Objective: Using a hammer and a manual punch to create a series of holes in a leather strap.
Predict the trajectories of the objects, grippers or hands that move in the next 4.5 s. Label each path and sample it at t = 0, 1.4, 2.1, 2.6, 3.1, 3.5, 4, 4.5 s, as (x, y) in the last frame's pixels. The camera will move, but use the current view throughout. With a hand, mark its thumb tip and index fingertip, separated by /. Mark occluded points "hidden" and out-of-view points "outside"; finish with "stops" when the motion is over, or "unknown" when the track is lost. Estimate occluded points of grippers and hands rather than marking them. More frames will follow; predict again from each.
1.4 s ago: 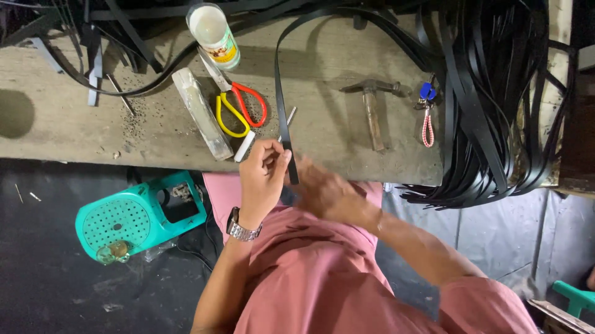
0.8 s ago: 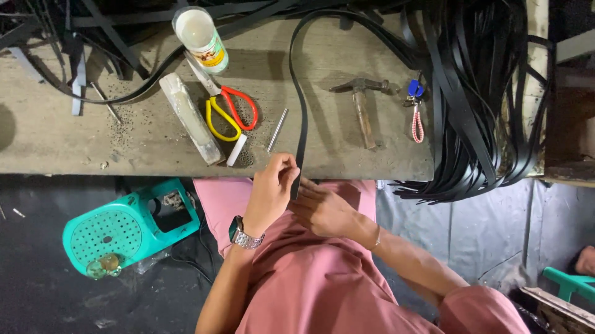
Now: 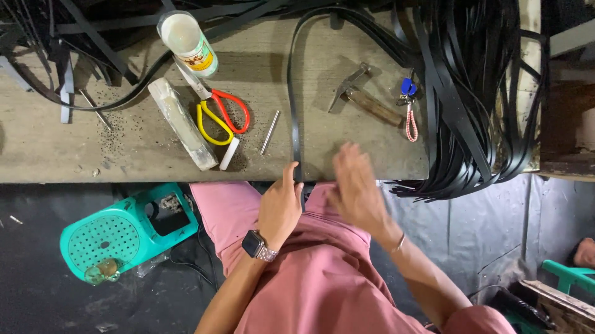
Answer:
long black leather strap: (292, 100) (290, 100) (276, 84) (278, 87) (282, 94) (293, 95) (299, 90) (299, 93)
thin metal hole punch: (270, 132) (270, 132) (270, 127) (275, 139) (270, 141) (272, 142) (285, 134) (291, 130)
left hand: (298, 184)/(298, 169) (290, 180)/(283, 165) (268, 136)/(263, 138) (277, 147)/(278, 136) (270, 139)/(277, 137) (274, 142)/(277, 139) (286, 135)/(289, 135) (290, 136)/(294, 136)
right hand: (324, 189)/(336, 156) (292, 177)/(295, 139) (283, 162)/(284, 127) (295, 164)/(292, 136) (302, 167)/(299, 147) (300, 170)/(299, 144) (299, 159)/(300, 127) (299, 157)/(301, 125)

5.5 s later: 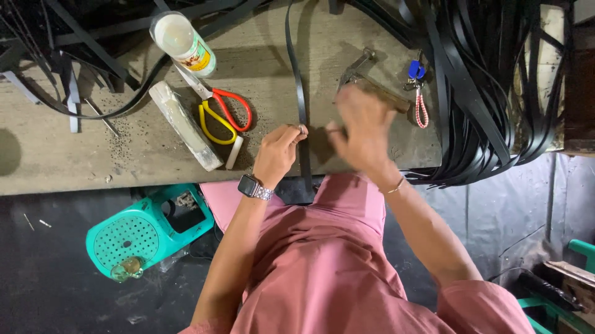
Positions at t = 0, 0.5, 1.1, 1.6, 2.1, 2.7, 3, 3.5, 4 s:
wooden-handled hammer: (374, 87) (356, 129) (360, 124) (374, 105) (374, 105) (374, 105) (374, 105) (373, 104) (335, 130)
thin metal hole punch: (303, 130) (307, 133) (306, 132) (307, 133) (285, 119) (292, 119) (293, 119) (301, 121) (303, 121)
left hand: (302, 132)/(303, 135) (301, 133)/(305, 136) (302, 134)/(307, 136) (303, 135)/(307, 138) (286, 118)/(290, 123) (294, 121)/(298, 124) (294, 121)/(299, 125) (295, 126)/(303, 128) (299, 126)/(305, 126)
right hand: (331, 125)/(335, 96) (346, 143)/(357, 135) (357, 140)/(366, 124) (305, 154)/(303, 123) (302, 154)/(305, 123) (304, 154)/(306, 124) (302, 154)/(305, 122) (370, 119)/(383, 105) (335, 149)/(348, 139)

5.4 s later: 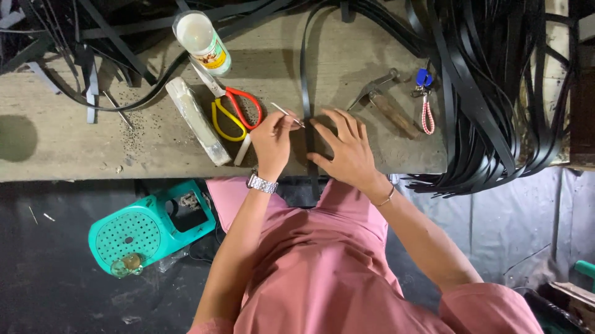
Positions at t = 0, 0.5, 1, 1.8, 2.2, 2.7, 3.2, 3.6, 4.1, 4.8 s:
wooden-handled hammer: (386, 106) (386, 106) (386, 106) (386, 106) (384, 106) (335, 127) (367, 109) (382, 104) stops
thin metal hole punch: (288, 115) (297, 118) (298, 119) (307, 121) (308, 122) (309, 125) (309, 123) (309, 121) (283, 112) (297, 116)
left hand: (285, 114)/(293, 118) (298, 119)/(302, 123) (298, 121)/(303, 124) (300, 125)/(308, 127) (302, 127)/(310, 127) (304, 127)/(310, 130) (306, 126)/(310, 129) (305, 125)/(310, 127) (282, 112)/(288, 115) (297, 118)/(303, 120)
right hand: (306, 155)/(312, 123) (306, 155)/(311, 122) (306, 154)/(311, 122) (310, 153)/(317, 125) (381, 118)/(396, 107) (335, 148)/(346, 136) (359, 124)/(374, 105) (321, 136)/(322, 111) (301, 147)/(305, 113) (303, 153)/(308, 118)

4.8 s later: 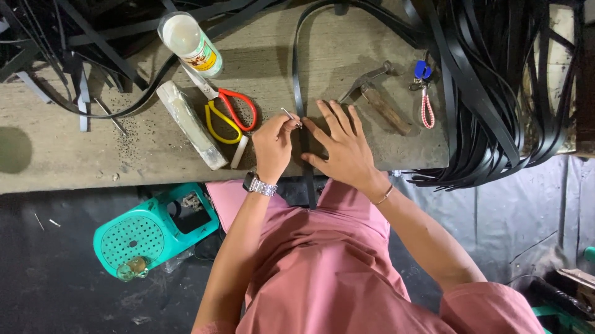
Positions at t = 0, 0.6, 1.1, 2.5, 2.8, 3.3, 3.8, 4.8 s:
long black leather strap: (297, 95) (297, 95) (297, 95) (297, 95) (297, 95) (295, 107) stops
thin metal hole punch: (292, 117) (294, 118) (302, 121) (304, 118) (305, 120) (284, 116) (292, 119) (301, 123)
right hand: (300, 154)/(302, 118) (299, 154)/(302, 119) (373, 111)/(389, 97) (358, 115)/(362, 100) (306, 143)/(309, 121) (304, 157)/(305, 130) (305, 158)/(304, 128) (367, 111)/(383, 105)

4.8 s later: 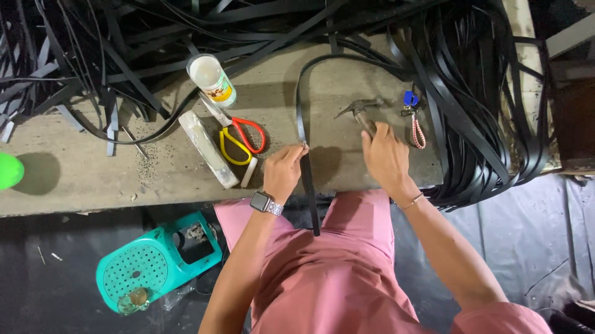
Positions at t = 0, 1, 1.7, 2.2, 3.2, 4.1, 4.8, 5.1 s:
wooden-handled hammer: (366, 124) (358, 129) (370, 124) (370, 124) (368, 124) (348, 144) (338, 134) (365, 121)
thin metal hole punch: (305, 146) (306, 146) (289, 140) (292, 140) (303, 144) stops
left hand: (300, 151)/(306, 149) (303, 151)/(306, 155) (286, 143)/(292, 148) (294, 141)/(296, 145) (298, 149)/(303, 148) (300, 149)/(305, 149) stops
right hand: (364, 134)/(377, 129) (353, 143)/(368, 133) (306, 166)/(306, 143) (305, 172)/(309, 150) (365, 136)/(378, 125) (338, 159)/(357, 166) (336, 148)/(353, 146) (356, 135)/(363, 118)

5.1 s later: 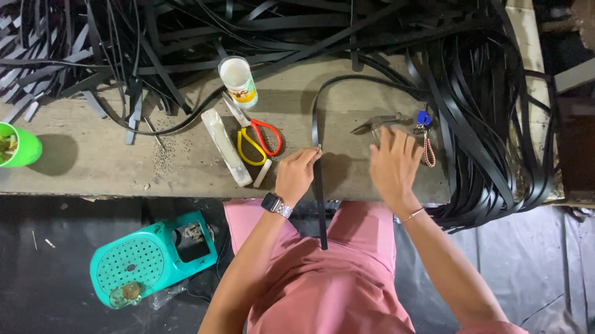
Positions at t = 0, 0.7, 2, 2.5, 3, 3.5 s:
thin metal hole punch: (319, 149) (297, 144) (307, 154) (312, 156) (317, 160) (317, 159)
left hand: (318, 154)/(319, 156) (296, 145)/(301, 147) (308, 156)/(312, 158) (311, 160)/(315, 161) (309, 163)/(316, 165) (313, 165)/(317, 163)
right hand: (371, 147)/(379, 131) (316, 176)/(320, 147) (317, 175)/(319, 149) (317, 175)/(319, 150) (317, 176)/(320, 152) (382, 151)/(392, 149)

